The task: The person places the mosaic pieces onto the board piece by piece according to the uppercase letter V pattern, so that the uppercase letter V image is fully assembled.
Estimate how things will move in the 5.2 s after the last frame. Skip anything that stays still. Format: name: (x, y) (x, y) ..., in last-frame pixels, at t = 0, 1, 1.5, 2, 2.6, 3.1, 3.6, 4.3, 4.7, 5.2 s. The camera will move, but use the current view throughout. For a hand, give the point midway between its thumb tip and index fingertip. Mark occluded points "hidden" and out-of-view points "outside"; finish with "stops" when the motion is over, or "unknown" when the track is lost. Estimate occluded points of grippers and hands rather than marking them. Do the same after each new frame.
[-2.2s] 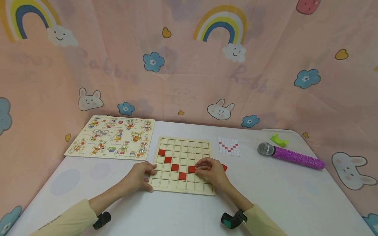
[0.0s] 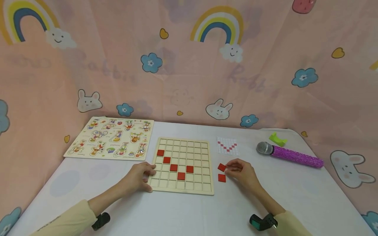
red square mosaic tile: (222, 167) (223, 166) (219, 165) (213, 163) (206, 162) (202, 162) (198, 162) stops
right hand: (231, 167) (231, 164) (227, 163) (222, 162) (214, 160) (209, 161) (206, 160) (216, 163) (226, 174) (229, 174)

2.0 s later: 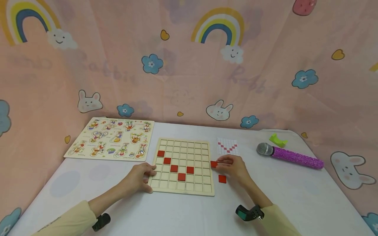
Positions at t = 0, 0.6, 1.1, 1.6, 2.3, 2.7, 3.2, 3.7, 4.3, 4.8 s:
red square mosaic tile: (214, 164) (206, 163) (202, 163) (199, 163) stops
red square mosaic tile: (222, 179) (222, 179) (222, 179) (222, 179) (222, 179) (222, 179) (223, 177) (219, 165) (214, 159) (209, 158)
right hand: (222, 163) (214, 161) (210, 162) (207, 161) (216, 164) (226, 175) (229, 175) (227, 163) (220, 157) (216, 155)

